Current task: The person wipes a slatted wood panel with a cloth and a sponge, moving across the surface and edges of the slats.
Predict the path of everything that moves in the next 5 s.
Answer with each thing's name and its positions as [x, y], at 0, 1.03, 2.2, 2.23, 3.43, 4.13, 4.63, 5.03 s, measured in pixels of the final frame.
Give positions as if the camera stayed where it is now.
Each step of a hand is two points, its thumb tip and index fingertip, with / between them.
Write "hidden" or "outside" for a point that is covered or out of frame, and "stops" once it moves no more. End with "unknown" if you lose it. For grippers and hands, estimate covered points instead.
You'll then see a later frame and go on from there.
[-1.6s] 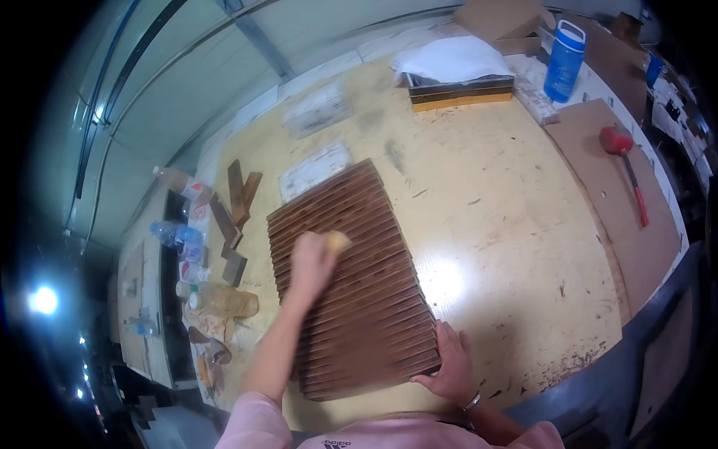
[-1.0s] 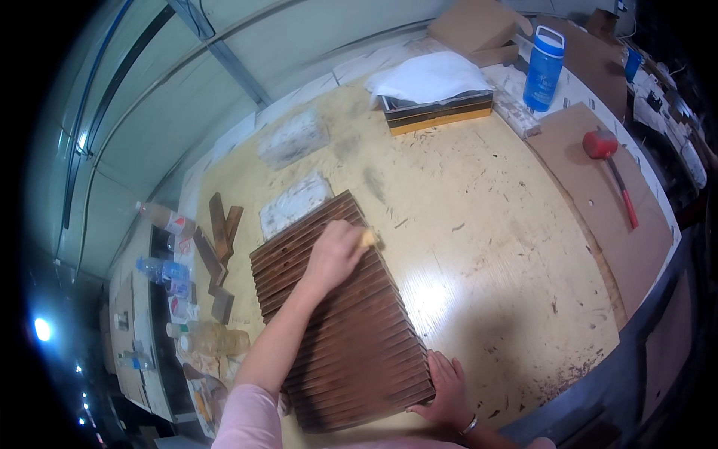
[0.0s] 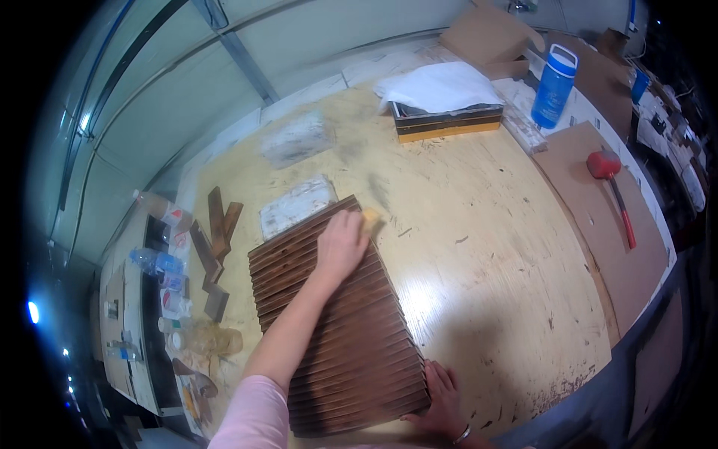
small yellow sponge: [371, 220] [251, 248] [338, 244] [320, 239] [313, 257] [239, 294] [253, 303] [236, 354]
left hand: [365, 232]/[357, 220] [260, 253]/[250, 248] [338, 253]/[333, 247] [324, 251]/[319, 245] [303, 261]/[310, 248] [249, 299]/[243, 283] [269, 307]/[259, 293] [252, 357]/[241, 347]
right hand: [399, 416]/[429, 365] [401, 417]/[432, 363] [407, 407]/[429, 362] [405, 408]/[429, 362] [403, 415]/[433, 362] [405, 413]/[425, 360] [413, 410]/[438, 359] [418, 404]/[436, 357]

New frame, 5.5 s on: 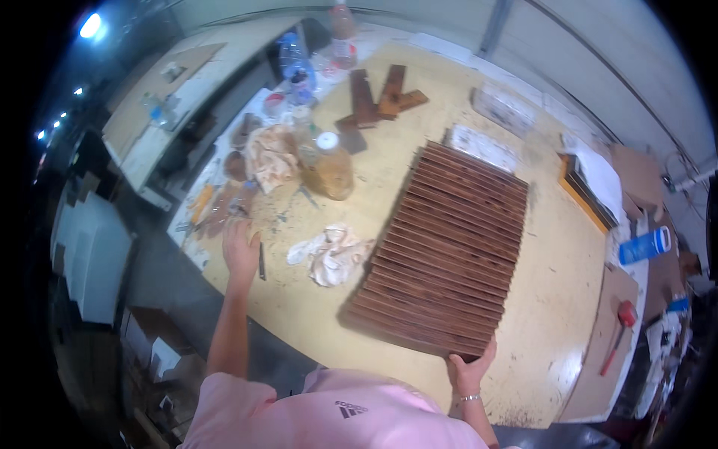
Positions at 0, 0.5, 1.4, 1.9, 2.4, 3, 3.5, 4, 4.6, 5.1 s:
stained white cloth: [331, 255] [349, 241] [446, 303] [439, 313] [467, 321] [493, 312] [485, 300] [482, 295] [409, 245] [409, 245]
left hand: [260, 240]/[252, 224] [341, 246]/[357, 229] [431, 302]/[447, 293] [421, 315]/[436, 305] [458, 337]/[474, 326] [482, 325]/[503, 317] [467, 315]/[493, 309] [462, 311]/[485, 311] [339, 274]/[330, 252] [365, 283]/[360, 256]
right hand: [453, 357]/[489, 333] [469, 329]/[500, 304] [471, 318]/[500, 297] [470, 315]/[497, 295] [451, 352]/[487, 314] [442, 352]/[467, 315] [441, 350]/[486, 308] [444, 350]/[490, 310] stops

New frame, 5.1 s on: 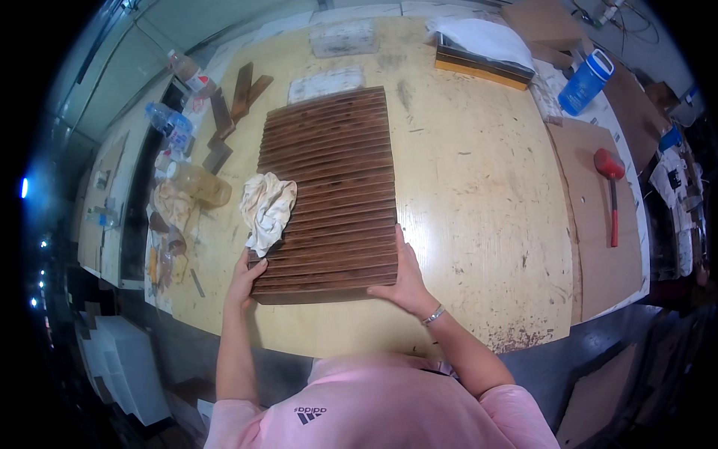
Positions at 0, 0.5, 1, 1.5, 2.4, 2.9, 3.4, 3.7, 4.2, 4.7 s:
bundle of dark wooden slats: [324, 265] [331, 286] [328, 298] [326, 297] [334, 271] [333, 270] [337, 269] [331, 270] [325, 273] [325, 273]
left hand: [267, 261]/[261, 239] [269, 276]/[272, 274] [265, 266]/[276, 282] [241, 286]/[269, 285] [289, 303]/[270, 258] [278, 273]/[273, 256] [279, 267]/[279, 262] [278, 269]/[280, 265] [190, 280]/[189, 273] [192, 269]/[185, 260]
right hand: [370, 288]/[402, 225] [379, 298]/[395, 256] [387, 291]/[392, 280] [389, 290]/[394, 278] [391, 286]/[414, 236] [403, 254]/[422, 225] [406, 250]/[426, 220] [368, 265]/[381, 223] [379, 261]/[380, 224] [380, 263]/[378, 227]

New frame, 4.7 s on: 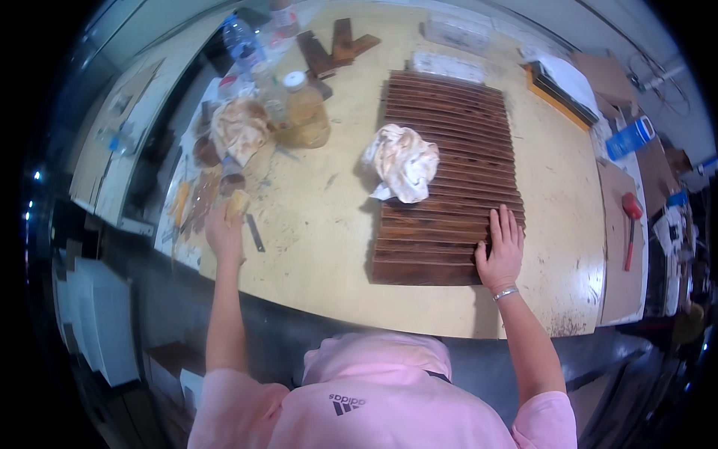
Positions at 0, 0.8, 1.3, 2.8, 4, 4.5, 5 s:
small yellow sponge: [237, 204] [400, 244] [352, 231] [356, 230] [224, 207] stops
stained white cloth: [402, 163] [402, 163] [402, 163] [402, 163] [435, 210] [409, 208] [443, 222]
left hand: [241, 217]/[233, 203] [363, 241]/[381, 233] [343, 234]/[356, 227] [343, 242]/[354, 226] [447, 227]/[466, 220] [384, 213]/[399, 203] [420, 222]/[422, 200]
right hand: [484, 243]/[495, 209] [478, 242]/[493, 209] [479, 242]/[493, 207] [481, 243]/[494, 209] [479, 245]/[494, 210] [474, 242]/[490, 209] [468, 245]/[486, 212]

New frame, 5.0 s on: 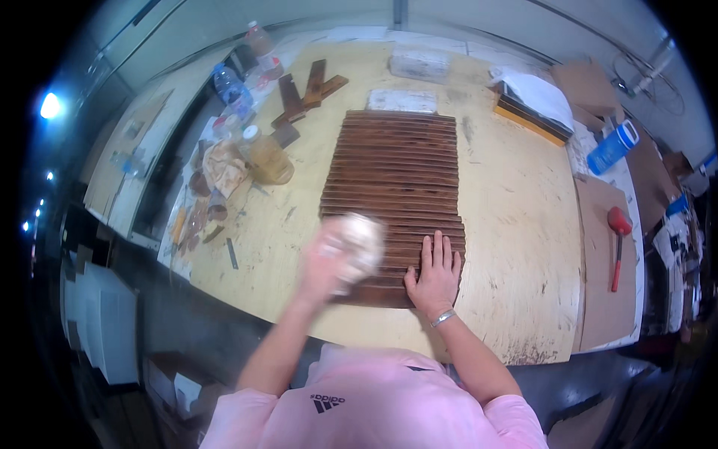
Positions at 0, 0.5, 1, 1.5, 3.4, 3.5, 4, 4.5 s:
stained white cloth: [357, 247] [342, 245] [272, 235] [260, 225] [260, 225] [260, 225] [260, 225] [359, 95]
left hand: [347, 247]/[350, 229] [329, 269]/[339, 252] [277, 247]/[277, 226] [332, 226]/[324, 210] [345, 146]/[341, 137] [345, 152]/[339, 140] [286, 249]/[291, 234] [400, 100]/[404, 86]
right hand: [414, 271]/[431, 240] [413, 271]/[431, 239] [414, 273]/[432, 241] [461, 222]/[480, 202] [455, 132]/[467, 131] [457, 132]/[469, 131] [443, 149]/[458, 128] [425, 134]/[442, 117]

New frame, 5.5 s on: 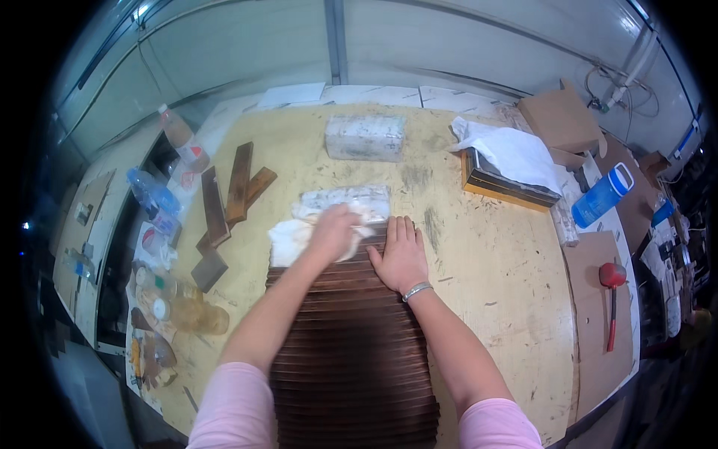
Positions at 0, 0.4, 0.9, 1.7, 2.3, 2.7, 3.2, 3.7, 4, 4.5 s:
stained white cloth: [317, 233] [324, 232] [277, 240] [320, 239] [329, 252] [334, 252] [255, 244] [260, 254] [308, 239] [285, 256]
left hand: [352, 228]/[359, 225] [367, 229]/[372, 223] [310, 233]/[310, 224] [308, 235]/[305, 230] [322, 259]/[328, 247] [335, 259]/[340, 243] [248, 245]/[253, 234] [258, 241]/[257, 235] [309, 237]/[309, 226] [309, 285]/[296, 274]

